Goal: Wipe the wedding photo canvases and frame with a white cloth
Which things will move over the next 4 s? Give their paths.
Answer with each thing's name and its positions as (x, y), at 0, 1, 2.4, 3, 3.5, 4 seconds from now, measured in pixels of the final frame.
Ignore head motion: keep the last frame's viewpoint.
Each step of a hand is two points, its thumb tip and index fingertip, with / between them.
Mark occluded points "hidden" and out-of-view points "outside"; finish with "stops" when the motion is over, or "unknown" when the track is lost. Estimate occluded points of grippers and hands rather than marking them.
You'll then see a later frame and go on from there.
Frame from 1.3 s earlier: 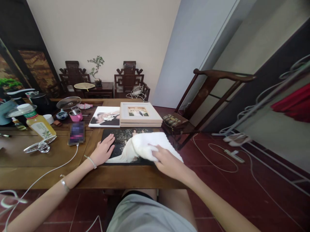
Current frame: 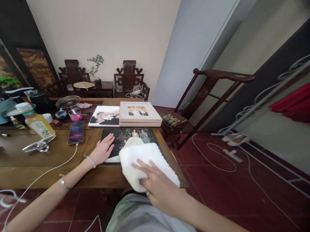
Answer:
white fluffy cloth: (145, 164) (142, 157) (138, 157) (129, 136) (133, 152) (123, 128)
right hand: (152, 189)/(138, 188) (144, 177)/(131, 173) (142, 178)/(130, 173) (128, 148)/(120, 146) (141, 168)/(133, 168) (124, 133)/(119, 134)

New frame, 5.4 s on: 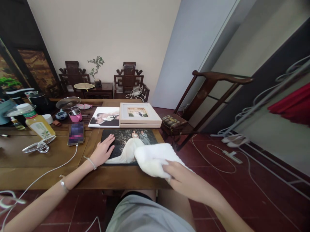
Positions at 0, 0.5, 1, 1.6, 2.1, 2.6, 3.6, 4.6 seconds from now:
white fluffy cloth: (157, 159) (151, 136) (153, 145) (146, 139) (146, 149) (141, 144) (136, 148) (138, 165)
right hand: (170, 175)/(163, 179) (155, 146)/(151, 147) (159, 160)/(149, 159) (147, 149)/(140, 148) (146, 166)/(136, 162) (143, 157)/(135, 155) (135, 163)/(126, 159) (140, 186)/(129, 182)

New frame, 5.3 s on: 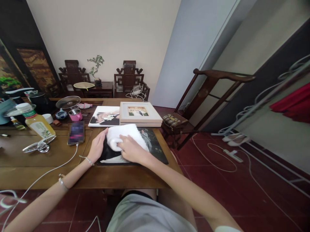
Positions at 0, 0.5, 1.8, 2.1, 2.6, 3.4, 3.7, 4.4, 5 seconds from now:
white fluffy cloth: (125, 137) (133, 153) (148, 132) (154, 146) (150, 145) (183, 128) (232, 114) (193, 140) (155, 138)
dark wedding photo canvas with white back and stand: (132, 146) (132, 146) (132, 146) (132, 146) (129, 147) (154, 129) (176, 123) (133, 148) (133, 147)
left hand: (106, 134)/(110, 129) (112, 138)/(115, 134) (115, 145)/(118, 139) (115, 145)/(118, 139) (97, 131)/(100, 127) (109, 130)/(106, 120) (122, 140)/(122, 136) (110, 133)/(111, 135) (114, 143)/(108, 136)
right hand: (123, 150)/(117, 148) (141, 166)/(134, 167) (151, 140)/(147, 141) (159, 163)/(150, 163) (152, 159)/(144, 155) (161, 144)/(177, 135) (206, 129)/(223, 122) (181, 150)/(185, 149) (160, 149)/(153, 153)

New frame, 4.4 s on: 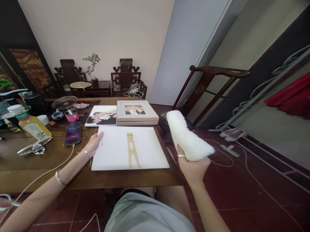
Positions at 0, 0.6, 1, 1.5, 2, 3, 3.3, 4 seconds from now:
white fluffy cloth: (188, 137) (152, 136) (147, 133) (155, 152) (149, 139) (136, 142) (138, 159) (127, 151)
left hand: (106, 133)/(107, 135) (111, 143)/(105, 136) (110, 144)/(112, 136) (111, 144)/(112, 136) (110, 144)/(111, 136) stops
right hand: (176, 147)/(181, 147) (156, 147)/(150, 151) (151, 146)/(141, 145) (164, 170)/(150, 169) (149, 152)/(140, 149) (134, 158)/(123, 153) (135, 178)/(124, 174) (120, 169)/(115, 166)

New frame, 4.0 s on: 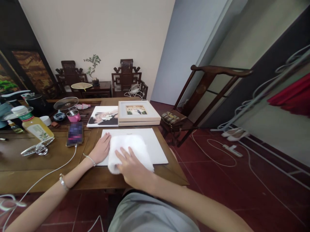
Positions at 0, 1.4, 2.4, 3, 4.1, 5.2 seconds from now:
white fluffy cloth: (129, 151) (134, 136) (146, 129) (158, 157) (160, 158) (156, 149)
right hand: (123, 169)/(118, 166) (137, 142)/(133, 145) (148, 134)/(143, 136) (168, 177)/(155, 176) (167, 177)/(155, 177) (159, 165)/(149, 163)

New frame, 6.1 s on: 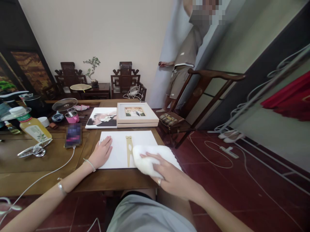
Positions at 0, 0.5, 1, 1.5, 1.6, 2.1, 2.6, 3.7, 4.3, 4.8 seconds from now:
white fluffy cloth: (155, 160) (138, 138) (136, 159) (130, 142) (131, 148) (132, 145) (119, 146) (112, 134) (148, 135) (148, 137)
left hand: (112, 147)/(114, 140) (111, 147)/(114, 140) (111, 147)/(114, 140) (111, 147)/(115, 140) (111, 147)/(114, 140) (111, 147)/(114, 140) (101, 134)/(104, 130) (111, 148)/(116, 143) stops
right hand: (156, 176)/(146, 175) (133, 149)/(126, 146) (133, 180)/(126, 176) (124, 155)/(119, 152) (125, 166)/(120, 162) (127, 159)/(124, 156) (113, 165)/(108, 162) (104, 135)/(107, 135) (143, 136)/(145, 138) (148, 150)/(145, 153)

